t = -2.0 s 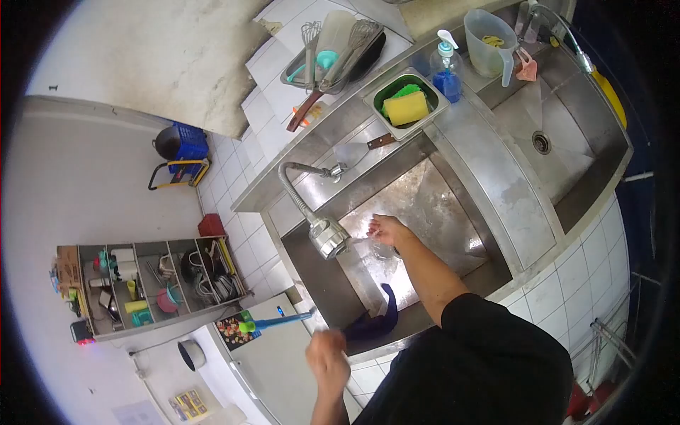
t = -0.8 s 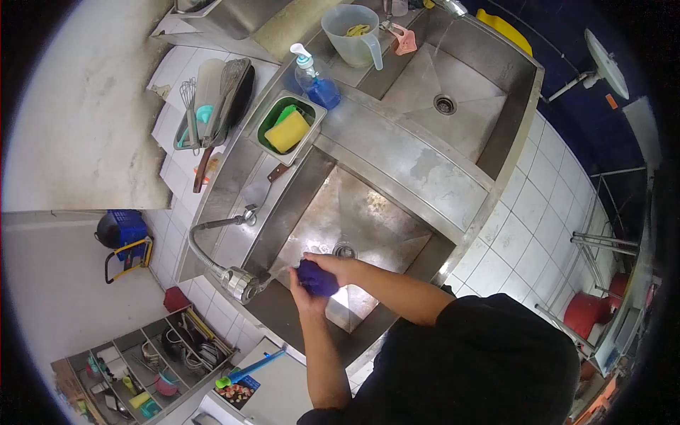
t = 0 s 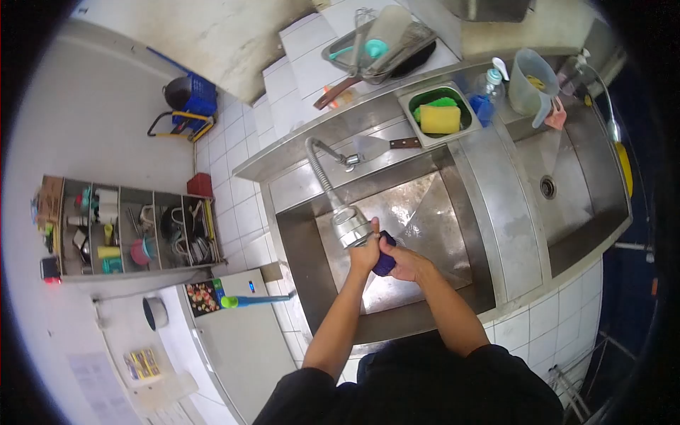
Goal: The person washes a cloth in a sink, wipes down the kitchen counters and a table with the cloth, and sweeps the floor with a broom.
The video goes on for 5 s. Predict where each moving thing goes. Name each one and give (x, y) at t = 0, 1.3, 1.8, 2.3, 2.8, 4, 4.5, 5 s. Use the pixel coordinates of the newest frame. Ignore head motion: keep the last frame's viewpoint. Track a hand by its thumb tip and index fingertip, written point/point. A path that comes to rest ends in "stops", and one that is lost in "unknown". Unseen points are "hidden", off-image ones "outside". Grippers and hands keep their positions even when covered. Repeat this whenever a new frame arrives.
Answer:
purple cloth: (385, 256) (384, 263) (356, 324) outside outside hidden hidden hidden
left hand: (379, 222)/(374, 229) (398, 276)/(393, 273) (373, 316)/(356, 316) outside/(320, 423) outside outside outside outside
right hand: (383, 237)/(373, 242) (391, 256)/(388, 248) (358, 143)/(350, 133) (315, 374)/(304, 366) outside outside unknown

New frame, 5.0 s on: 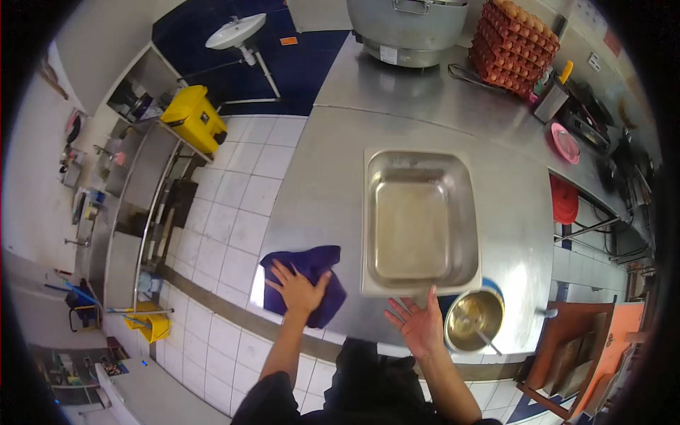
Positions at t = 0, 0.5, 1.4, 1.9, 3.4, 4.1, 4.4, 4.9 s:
purple cloth: (304, 284) (382, 193) (389, 328) (468, 362) (546, 256) (522, 156) (514, 212) (540, 221)
empty square steel food pan: (421, 222) (460, 175) (341, 182) stops
blue plate with steel bowl and fork: (474, 318) (474, 318) (474, 318) (471, 314) (452, 306) stops
left hand: (327, 273)/(290, 265) (406, 210)/(403, 181) (402, 341)/(389, 327) (474, 369)/(466, 358) (553, 241)/(540, 238) (528, 147)/(518, 138) (516, 203)/(503, 198) (540, 212)/(528, 212)
right hand: (435, 289)/(415, 285) (470, 252)/(457, 253) (434, 403)/(421, 403) (504, 325)/(503, 308) (613, 294)/(608, 293) (584, 207)/(581, 210) (591, 172)/(584, 175) (577, 152)/(571, 151)

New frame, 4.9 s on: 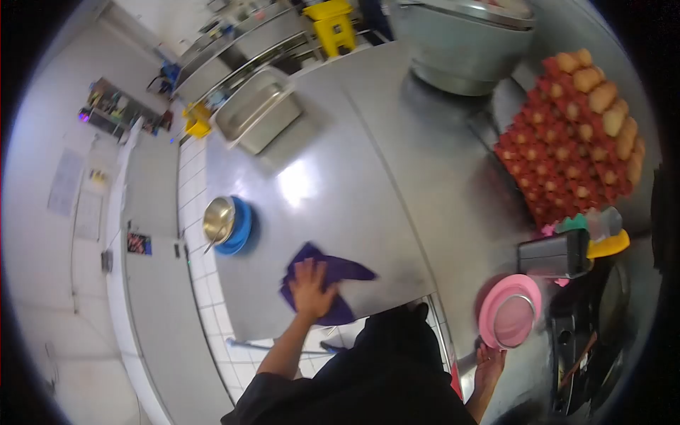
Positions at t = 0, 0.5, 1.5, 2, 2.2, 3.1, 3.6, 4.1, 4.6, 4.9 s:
purple cloth: (321, 283) (423, 151) (366, 200) (339, 223) (433, 254) (530, 366) (475, 289) (532, 424) outside (576, 396)
pink plate with small sieve: (510, 312) (501, 328) (490, 227) (446, 177) stops
left hand: (336, 282)/(322, 260) (440, 163)/(437, 148) (472, 277)/(487, 262) (343, 232)/(330, 212) (446, 259)/(448, 234) (532, 376)/(541, 359) (485, 300)/(484, 279) outside outside (578, 404)/(586, 396)
right hand: (502, 349)/(505, 339) (490, 354)/(499, 346) (505, 261)/(504, 255) (465, 210)/(463, 204) (483, 320)/(483, 308) outside outside outside outside outside

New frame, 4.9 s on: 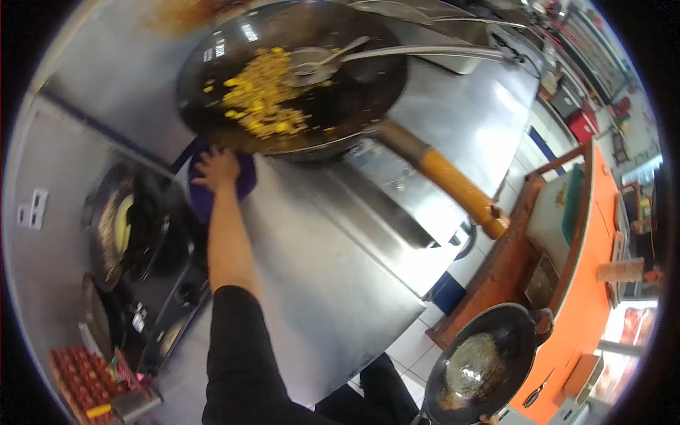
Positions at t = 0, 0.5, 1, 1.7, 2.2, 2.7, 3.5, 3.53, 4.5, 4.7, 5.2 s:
purple cloth: (221, 178) (370, 331) (249, 405) outside (382, 336) (416, 286) (472, 134) (454, 127) (497, 120) (437, 141) (331, 57)
small black two-handled wok: (480, 367) (483, 353) (379, 339) (287, 316) stops
long steel pan with wire skimmer: (436, 30) (436, 30) (436, 30) (436, 30) (436, 30) (436, 30) (436, 30) (436, 30) (436, 16) (435, 16) (434, 10)
left hand: (232, 153)/(217, 145) (384, 360)/(381, 331) (267, 401)/(241, 398) outside (414, 345)/(403, 321) (434, 279)/(425, 260) (481, 123)/(455, 118) (464, 115)/(438, 113) (493, 113)/(476, 118) (424, 125)/(418, 153) (331, 44)/(317, 52)
right hand: (480, 415)/(484, 398) (498, 399)/(497, 379) (440, 375)/(435, 357) (369, 412)/(369, 376) (488, 407)/(478, 392) (550, 371)/(541, 358) (602, 183)/(581, 182) (600, 180)/(579, 180) (498, 36)/(489, 43) (496, 39)/(491, 45) (507, 33)/(499, 35)

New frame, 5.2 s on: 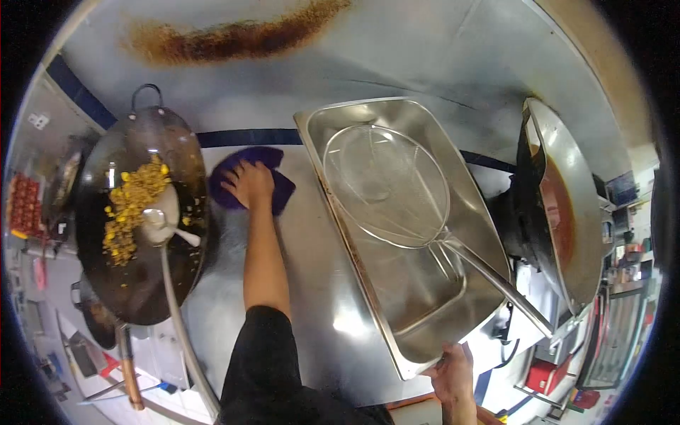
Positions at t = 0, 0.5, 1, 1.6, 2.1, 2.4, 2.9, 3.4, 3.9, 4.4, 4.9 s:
purple cloth: (251, 181) (365, 350) (298, 377) (465, 370) (474, 263) (435, 345) (487, 370) (445, 354) (472, 344) (544, 374) (532, 312)
long steel pan with wire skimmer: (404, 228) (405, 229) (373, 262) stops
left hand: (263, 166)/(247, 164) (368, 378)/(382, 359) (326, 388)/(310, 377) (472, 370)/(458, 359) (483, 285)/(480, 271) (426, 366)/(431, 352) (486, 382)/(489, 369) (454, 346)/(444, 337) (479, 342)/(474, 325) (547, 375)/(544, 367) (539, 302)/(533, 300)
right hand: (448, 346)/(445, 332) (432, 338)/(427, 331) (342, 419)/(337, 399) (492, 416)/(485, 402) (510, 403)/(498, 397) (526, 378)/(515, 372) (522, 378)/(513, 373) (513, 388)/(507, 382) (515, 391)/(509, 388) (515, 383)/(510, 381) (533, 369)/(528, 368)

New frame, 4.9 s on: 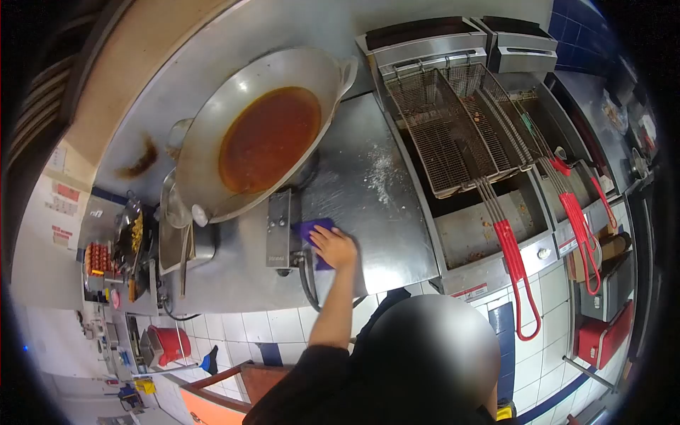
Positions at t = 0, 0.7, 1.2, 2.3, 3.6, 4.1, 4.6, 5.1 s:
purple cloth: (319, 241) (346, 168) (373, 147) (409, 305) (336, 292) (331, 283) (225, 314) (236, 413)
left hand: (335, 229)/(316, 226) (346, 145)/(332, 142) (387, 147)/(388, 137) (409, 312)/(401, 309) (296, 324)/(301, 316) (276, 359)/(281, 350) (226, 399)/(229, 390) (228, 418)/(231, 412)
right hand: (482, 342)/(482, 339) (466, 349)/(465, 348) (439, 387)/(438, 385) (454, 351)/(464, 335) (344, 287)/(329, 275) (335, 282)/(326, 266) (225, 317)/(215, 311) (230, 407)/(233, 408)

